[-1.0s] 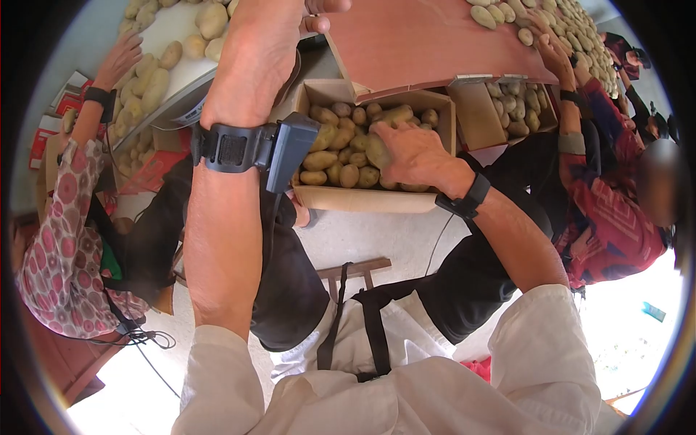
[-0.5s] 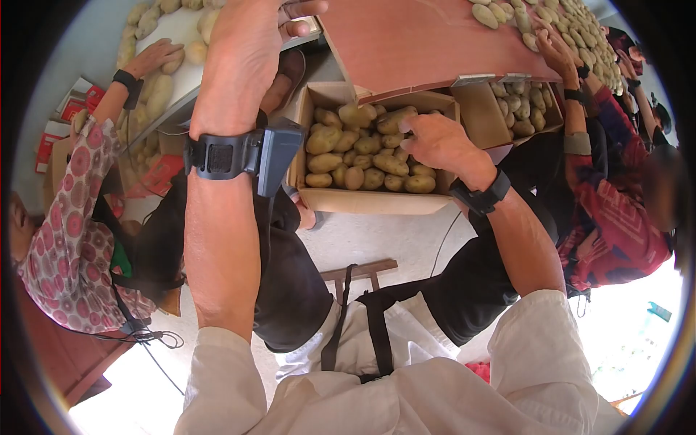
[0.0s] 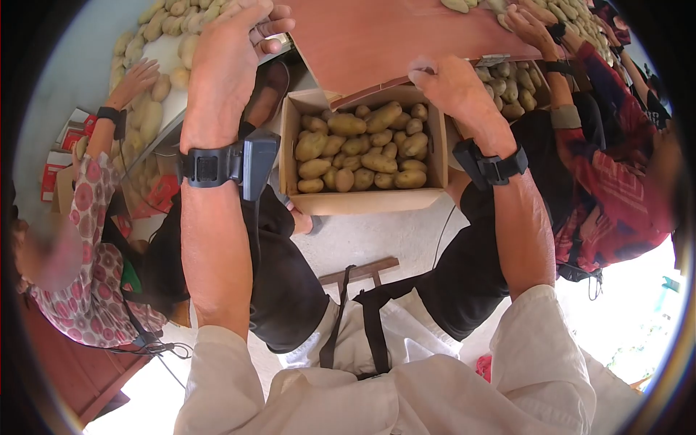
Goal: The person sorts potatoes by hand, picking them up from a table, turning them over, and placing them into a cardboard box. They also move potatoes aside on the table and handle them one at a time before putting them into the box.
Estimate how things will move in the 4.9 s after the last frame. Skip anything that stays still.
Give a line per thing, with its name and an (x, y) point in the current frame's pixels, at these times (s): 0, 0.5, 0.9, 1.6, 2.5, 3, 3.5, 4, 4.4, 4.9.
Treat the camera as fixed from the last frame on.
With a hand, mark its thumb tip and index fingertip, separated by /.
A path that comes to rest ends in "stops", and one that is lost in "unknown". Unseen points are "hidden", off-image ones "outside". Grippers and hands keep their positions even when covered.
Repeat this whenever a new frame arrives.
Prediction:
left hand: (260, 3)/(271, 2) (285, 5)/(298, 2) (304, 14)/(314, 13) (285, 35)/(296, 32) (320, 113)/(316, 108) (330, 93)/(332, 95) (331, 88)/(333, 94) (326, 93)/(333, 103) (330, 111)/(337, 112) (332, 111)/(335, 111)
right hand: (421, 76)/(414, 76) (439, 55)/(430, 54) (439, 60)/(427, 60) (421, 61)/(410, 62) (434, 62)/(422, 60) (444, 69)/(433, 67) (454, 71)/(436, 69) (452, 73)/(437, 72) stops

